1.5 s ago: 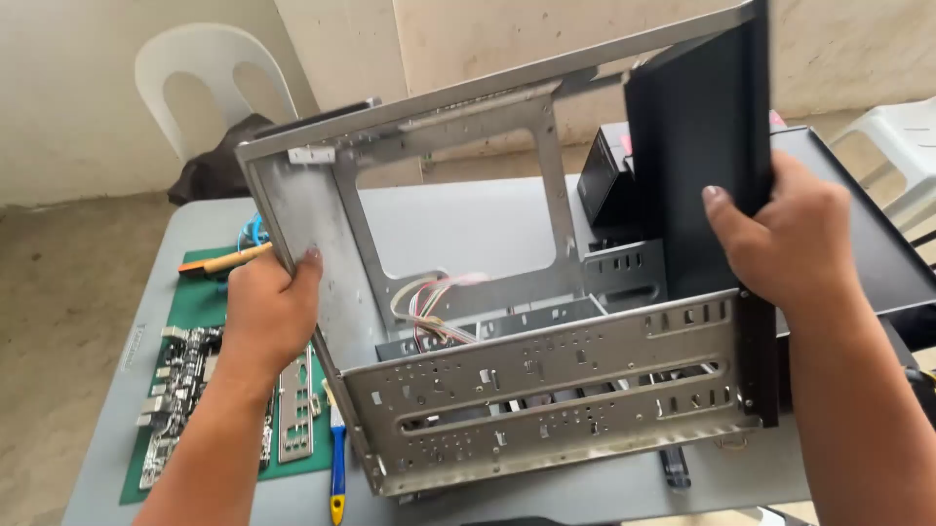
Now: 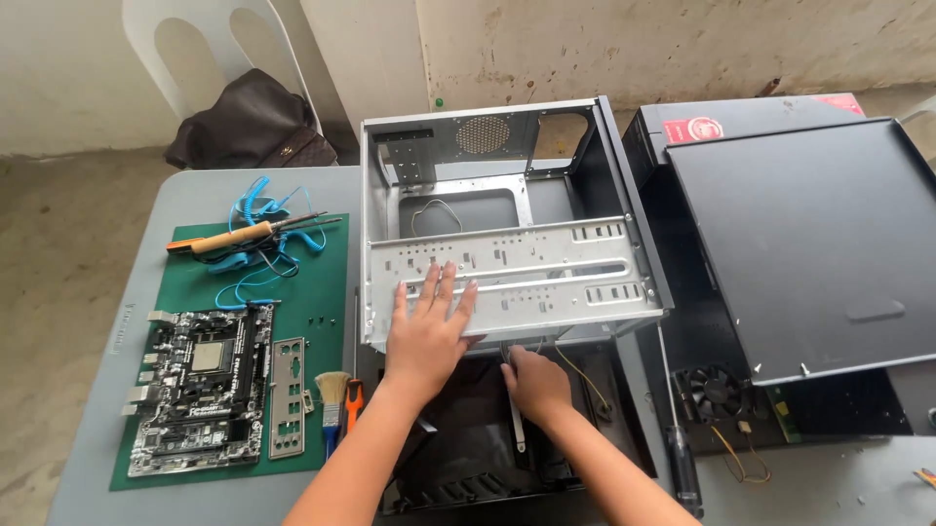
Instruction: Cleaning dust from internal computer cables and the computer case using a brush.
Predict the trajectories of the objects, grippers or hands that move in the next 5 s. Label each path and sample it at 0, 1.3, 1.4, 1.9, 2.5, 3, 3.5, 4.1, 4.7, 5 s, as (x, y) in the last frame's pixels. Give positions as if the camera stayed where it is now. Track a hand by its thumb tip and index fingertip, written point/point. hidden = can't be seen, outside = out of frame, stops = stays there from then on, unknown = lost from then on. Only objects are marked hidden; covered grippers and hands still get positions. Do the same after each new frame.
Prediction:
metal computer case: (505, 234) (507, 209) stops
bundle of multicolored cables: (512, 358) (517, 382) (505, 383) (434, 448) outside outside (399, 492) (399, 492) (430, 423) outside
paintbrush with blue and yellow handle: (332, 416) (332, 416) (332, 416) (332, 416) (332, 416) (332, 416) (327, 445) (587, 504) (570, 469) (559, 464)
left hand: (468, 337)/(473, 284) (468, 287)/(473, 246) (470, 286)/(474, 247) (466, 287)/(477, 243) outside outside (325, 478)/(316, 488) (482, 471)/(483, 456) (417, 436)/(416, 429) outside
right hand: (506, 366)/(518, 374) (520, 324)/(525, 326) (507, 339)/(505, 349) (477, 471)/(470, 463) (517, 507)/(521, 512) (530, 417)/(527, 413) (532, 396)/(530, 362) (558, 468)/(565, 475) (547, 459)/(546, 467) (546, 457)/(540, 464)

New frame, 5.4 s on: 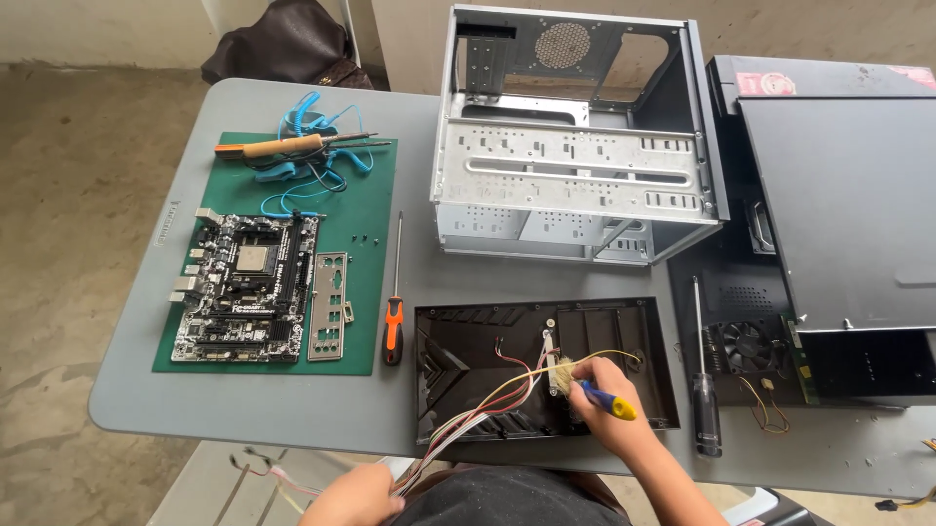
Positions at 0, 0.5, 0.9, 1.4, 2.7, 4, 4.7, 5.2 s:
bundle of multicolored cables: (456, 427) (503, 428) stops
paintbrush with blue and yellow handle: (592, 393) (528, 378) (536, 350) (474, 379) (458, 347) (478, 313) (523, 354) (604, 339)
left hand: (394, 504)/(378, 513) (488, 438)/(424, 359) (482, 445)/(424, 357) (481, 444)/(424, 354) (480, 433)/(426, 356) stops
right hand: (575, 388)/(577, 383) (512, 352)/(529, 349) (515, 335)/(497, 345) (441, 387)/(450, 404) (435, 343)/(457, 349) (467, 323)/(472, 320) (523, 378)/(537, 380) (577, 338)/(570, 334)

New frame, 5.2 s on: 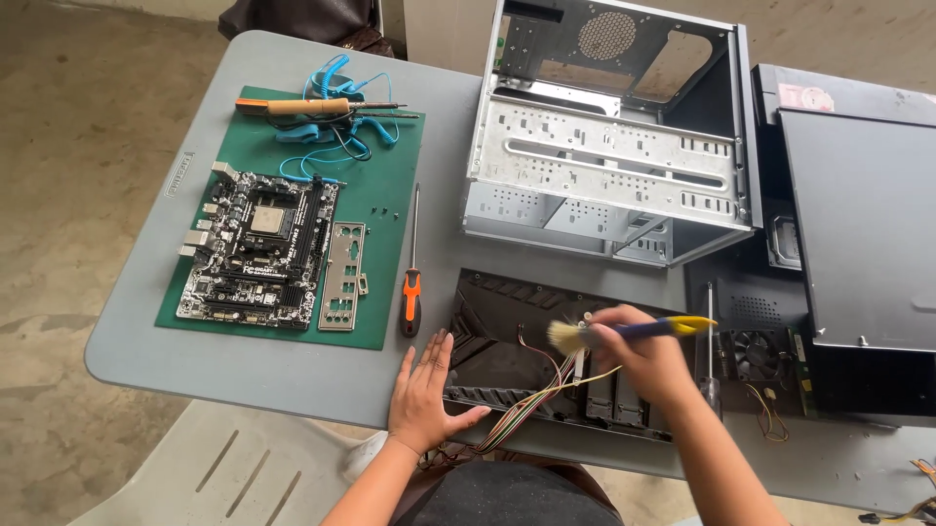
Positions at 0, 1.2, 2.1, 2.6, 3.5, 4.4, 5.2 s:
paintbrush with blue and yellow handle: (632, 332) (570, 325) (602, 303) (517, 336) (622, 343) (582, 320) (674, 372)
left hand: (491, 411)/(447, 338) (443, 380)/(453, 333) (443, 379)/(452, 334) (448, 378)/(452, 335) (532, 392)/(526, 331) (533, 393)/(525, 332) (527, 387)/(524, 327)
right hand: (598, 329)/(591, 325) (556, 328)/(577, 349) (605, 311)/(599, 308) (508, 354)/(505, 348) (607, 335)/(613, 353) (572, 320)/(572, 329) (663, 374)/(657, 374)

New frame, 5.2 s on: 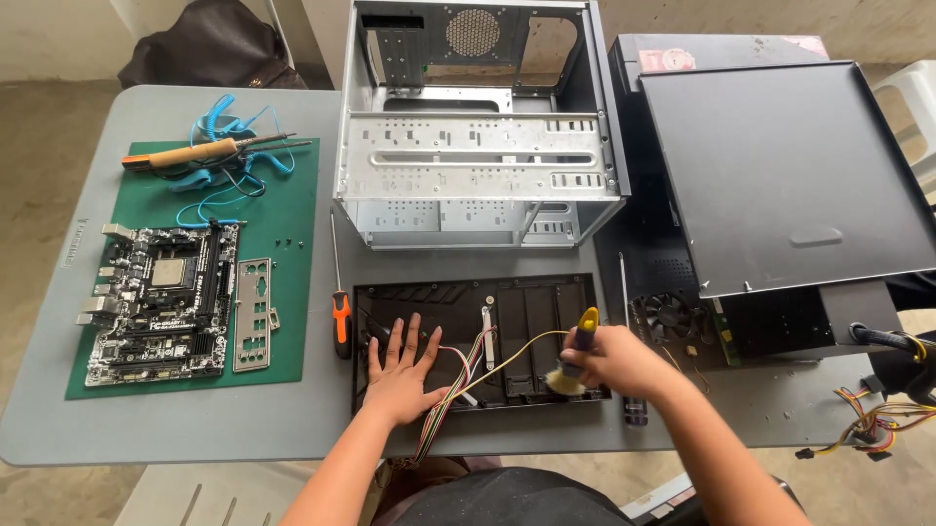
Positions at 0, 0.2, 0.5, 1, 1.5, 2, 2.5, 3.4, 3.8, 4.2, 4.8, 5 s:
paintbrush with blue and yellow handle: (578, 351) (590, 354) (591, 341) (589, 356) (589, 356) (612, 331) (604, 343) (582, 329) (574, 293) (562, 317) (535, 359) (539, 335)
right hand: (565, 355)/(564, 355) (579, 363)/(580, 364) (581, 346)/(589, 349) (569, 343)/(570, 354) (574, 344)/(580, 361) (596, 325)/(606, 311) (596, 316)/(598, 340) (568, 301)/(580, 327) (566, 276)/(565, 301) (549, 308)/(558, 322) (520, 345)/(532, 368) (533, 312)/(534, 340)

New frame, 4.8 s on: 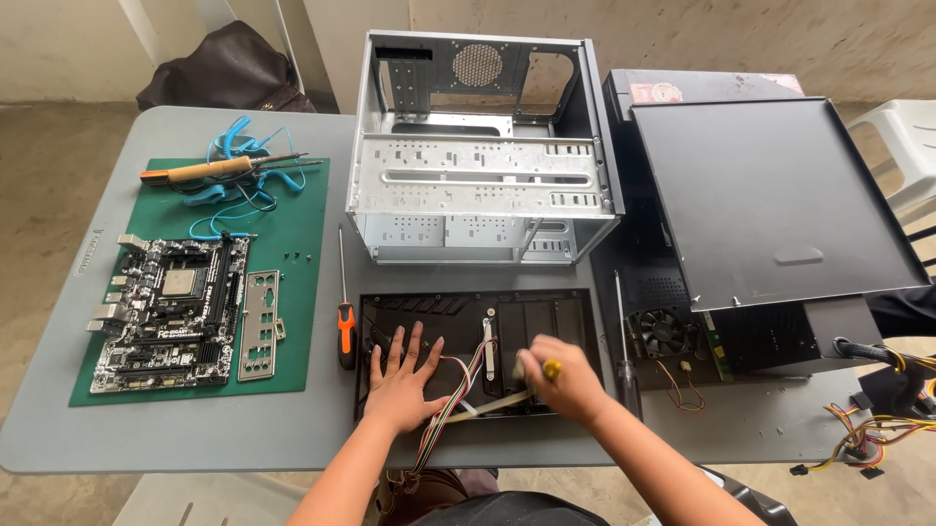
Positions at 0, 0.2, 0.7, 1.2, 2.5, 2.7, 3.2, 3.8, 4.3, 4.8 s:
paintbrush with blue and yellow handle: (537, 370) (540, 345) (540, 325) (573, 319) (495, 413) (571, 335) (557, 345) (552, 347) (583, 331) (613, 364)
left hand: (450, 398)/(441, 339) (450, 398)/(442, 341) (450, 397)/(441, 339) (452, 400)/(441, 342) (453, 395)/(439, 336) (448, 394)/(438, 336) (448, 395)/(440, 336) (448, 394)/(440, 335) (449, 394)/(440, 336) (399, 408)/(403, 397)
right hand: (522, 355)/(533, 379) (535, 323)/(536, 351) (531, 303)/(535, 327) (570, 299)/(571, 325) (488, 395)/(485, 422) (567, 334)/(554, 346) (553, 333)/(553, 366) (545, 330)/(544, 352) (576, 307)/(578, 339) (617, 344)/(605, 369)

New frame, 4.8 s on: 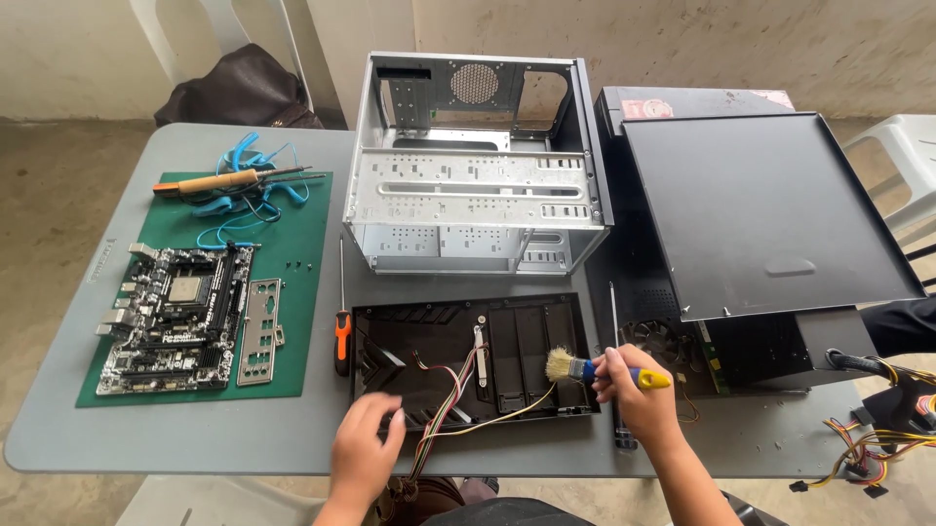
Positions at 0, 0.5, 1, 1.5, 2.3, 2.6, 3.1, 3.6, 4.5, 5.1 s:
bundle of multicolored cables: (442, 413) (438, 425) (413, 438) (433, 411) (438, 388) (420, 384) (471, 460) (467, 443) (480, 401) (461, 381)
paintbrush with blue and yellow handle: (605, 373) (569, 395) (545, 409) (495, 429) (525, 455) (533, 468) (560, 470) (561, 438) (590, 397) (544, 380)
left hand: (396, 415)/(400, 405) (446, 496)/(442, 495) (383, 506)/(369, 517) (468, 459)/(472, 473) (488, 403)/(505, 393) (476, 491)/(501, 393) (446, 456)/(460, 448) (465, 466)/(457, 488) (462, 409)/(482, 424) (462, 394)/(499, 376)
right hand: (609, 352)/(598, 378) (558, 394)/(565, 408) (528, 410)/(528, 402) (473, 437)/(474, 390) (507, 468)/(487, 446) (501, 484)/(504, 473) (517, 483)/(511, 466) (518, 452)/(494, 407) (551, 391)/(523, 391) (472, 417)/(464, 407)

